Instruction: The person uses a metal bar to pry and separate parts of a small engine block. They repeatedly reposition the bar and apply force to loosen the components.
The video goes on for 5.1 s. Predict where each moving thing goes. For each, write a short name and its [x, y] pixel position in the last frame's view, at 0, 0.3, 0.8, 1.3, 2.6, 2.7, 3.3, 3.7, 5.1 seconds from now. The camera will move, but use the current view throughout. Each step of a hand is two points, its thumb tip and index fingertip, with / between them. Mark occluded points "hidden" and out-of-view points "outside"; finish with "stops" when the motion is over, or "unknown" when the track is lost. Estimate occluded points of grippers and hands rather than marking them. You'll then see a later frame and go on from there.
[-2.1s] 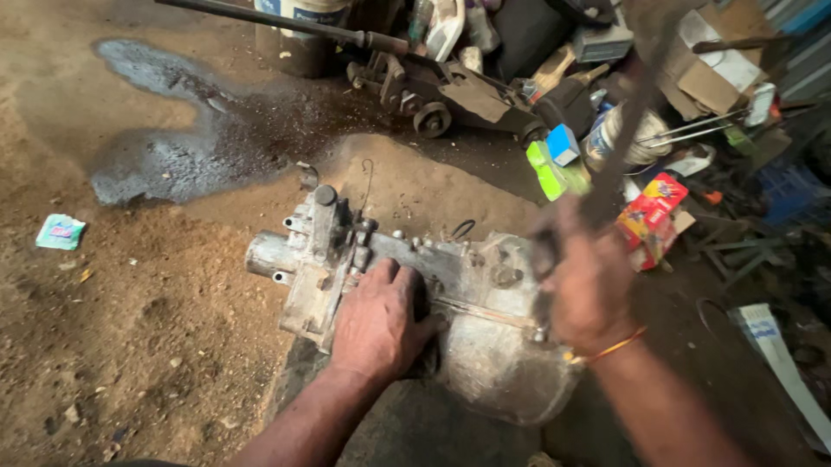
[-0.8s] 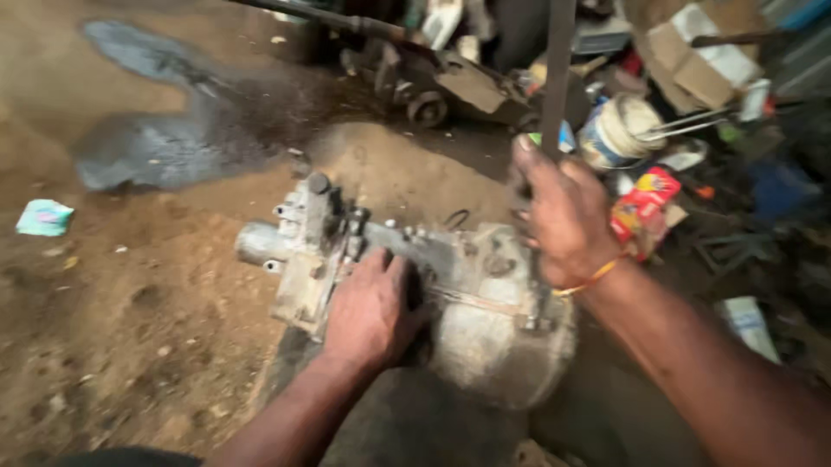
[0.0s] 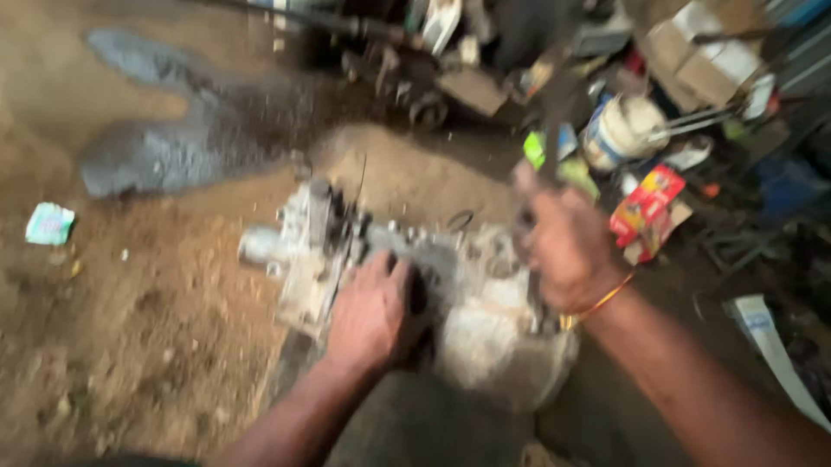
flat metal bar (hacksaw blade): [551, 153] [602, 173] [674, 143] [558, 123] [554, 142] [558, 146] [534, 147] [569, 134] [600, 133]
right hand: [521, 180]/[529, 225] [559, 210]/[539, 231] [642, 139]/[618, 178] [554, 144]/[532, 189] [545, 142]/[534, 173] [561, 131]/[547, 172] [547, 150]/[536, 190] [567, 154]/[549, 192] [616, 144]/[540, 178]

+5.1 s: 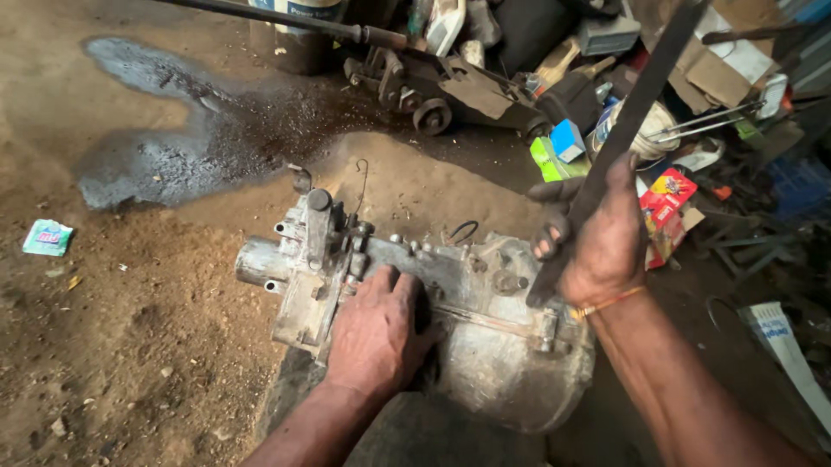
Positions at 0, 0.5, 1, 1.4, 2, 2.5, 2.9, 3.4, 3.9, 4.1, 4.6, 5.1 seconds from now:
flat metal bar (hacksaw blade): [617, 145] [593, 146] [583, 156] [560, 160] [647, 211] [671, 192] [663, 233] [558, 376] [513, 396] [498, 390] [435, 395] [443, 380]
left hand: [437, 336]/[413, 288] [442, 327]/[419, 277] [438, 332]/[418, 269] [433, 332]/[412, 279] [437, 328]/[410, 287] [434, 330]/[410, 289] [436, 333]/[411, 289] [435, 335]/[412, 293] [429, 328]/[414, 293] [436, 336]/[415, 298] [421, 314]/[417, 294] [434, 315]/[414, 291]
right hand: [635, 156]/[552, 192] [615, 150]/[553, 200] [608, 146]/[550, 202] [587, 157]/[531, 211] [679, 201]/[604, 220] [628, 193]/[592, 222] [573, 252]/[568, 257] [517, 343]/[519, 327] [498, 381]/[493, 350] [480, 361]/[477, 326] [464, 372]/[459, 334] [479, 349]/[464, 325]

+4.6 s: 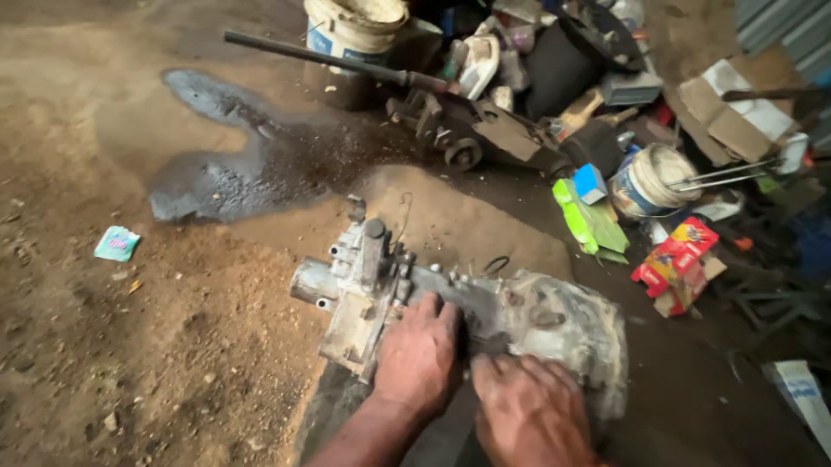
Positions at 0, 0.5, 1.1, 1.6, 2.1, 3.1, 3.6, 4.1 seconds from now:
flat metal bar (hacksaw blade): [465, 415] [472, 401] [460, 380] [445, 400] [414, 404] [427, 391] [424, 409] [478, 400]
dark greasy rag: [461, 337] [453, 338] [448, 335] [454, 332] [435, 336] [440, 328] [444, 335] [503, 415]
left hand: [454, 337]/[450, 318] [466, 338]/[448, 315] [450, 329]/[439, 316] [442, 325]/[445, 310] [430, 333]/[431, 316] [442, 335]/[432, 313] [430, 330]/[435, 309] [485, 399]/[479, 357]
right hand: [493, 394]/[489, 358] [508, 374]/[493, 350] [496, 364]/[489, 339] [475, 365]/[478, 340] [459, 366]/[464, 360] [483, 363]/[479, 344] [465, 360]/[470, 356] [487, 379]/[493, 354]

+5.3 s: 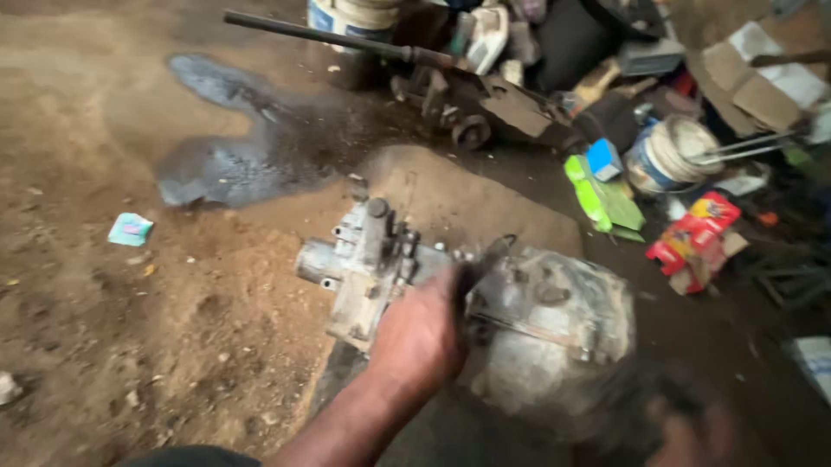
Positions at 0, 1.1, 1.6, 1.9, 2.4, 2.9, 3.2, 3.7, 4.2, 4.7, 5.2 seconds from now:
flat metal bar (hacksaw blade): [435, 311] [377, 359] [381, 365] [383, 371] [370, 370] [372, 347] [379, 348] [401, 341] [399, 359] [370, 316] [386, 305]
dark greasy rag: [643, 405] [581, 281] [572, 282] [572, 286] [569, 283] [565, 276] [564, 271] [567, 281] stops
left hand: [454, 306]/[466, 278] [469, 328]/[463, 334] [484, 334]/[474, 324] [485, 340]/[481, 317] [467, 353]/[450, 365] [473, 323]/[465, 337] [474, 323]/[469, 327] [490, 306]/[482, 319] [491, 313]/[469, 313] [465, 297]/[449, 314] [487, 295]/[475, 298]
right hand: [673, 394]/[682, 373] [569, 285]/[575, 258] [562, 284]/[572, 255] [556, 283]/[567, 256] [554, 285]/[566, 257] [555, 286]/[569, 261] [555, 283]/[569, 259] [556, 282]/[569, 255] [556, 286]/[571, 261] stops

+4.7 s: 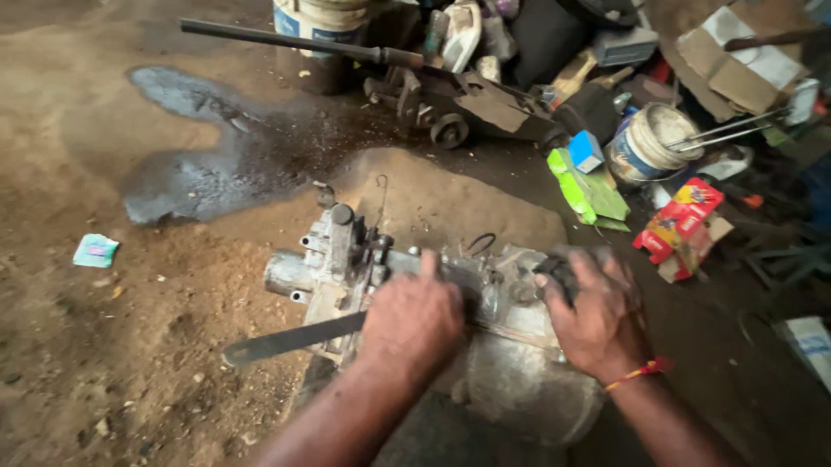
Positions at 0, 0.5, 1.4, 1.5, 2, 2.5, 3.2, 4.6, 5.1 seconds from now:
flat metal bar (hacksaw blade): [351, 324] [368, 312] [368, 355] [362, 341] [339, 313] [372, 252] [362, 299] [403, 209] [434, 166]
left hand: [449, 299]/[435, 317] [472, 297]/[461, 300] [460, 324]/[454, 330] [468, 313]/[454, 316] [458, 294]/[454, 300] [468, 280]/[466, 286] [494, 315]/[461, 315] [498, 294]/[471, 282] [514, 268]/[488, 254]

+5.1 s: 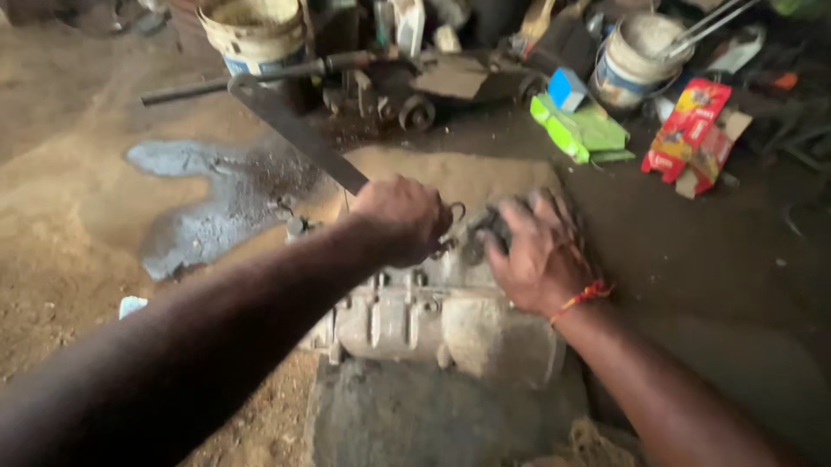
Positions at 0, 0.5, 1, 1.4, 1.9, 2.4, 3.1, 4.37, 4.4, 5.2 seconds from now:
flat metal bar (hacksaw blade): [338, 166] [320, 182] [277, 285] [250, 302] [266, 312] [272, 308] [263, 355] [265, 361] [264, 366] [268, 301]
grey metal engine block (gearbox): [418, 293] [418, 293] [415, 312] [416, 329] [432, 351] [436, 347] [443, 386] [419, 328] [417, 329] [505, 356]
dark greasy rag: [493, 228] [489, 235] [528, 227] [537, 278] [566, 364] [610, 359] [633, 342] [521, 200] [520, 201] [676, 367]
left hand: [443, 234]/[420, 229] [412, 235]/[400, 236] [319, 270]/[279, 274] [267, 253]/[238, 273] [267, 234]/[277, 257] [274, 239]/[282, 256] [253, 286]/[256, 289] [226, 306]/[239, 305] [226, 308]/[237, 306] [234, 265]/[256, 254]
right hand: [481, 245]/[497, 216] [481, 249]/[495, 227] [502, 237]/[533, 204] [517, 293]/[535, 264] [542, 360]/[560, 327] [592, 343]/[595, 326] [605, 332]/[595, 321] [501, 221]/[509, 209] [502, 225]/[510, 206] [628, 365]/[668, 343]

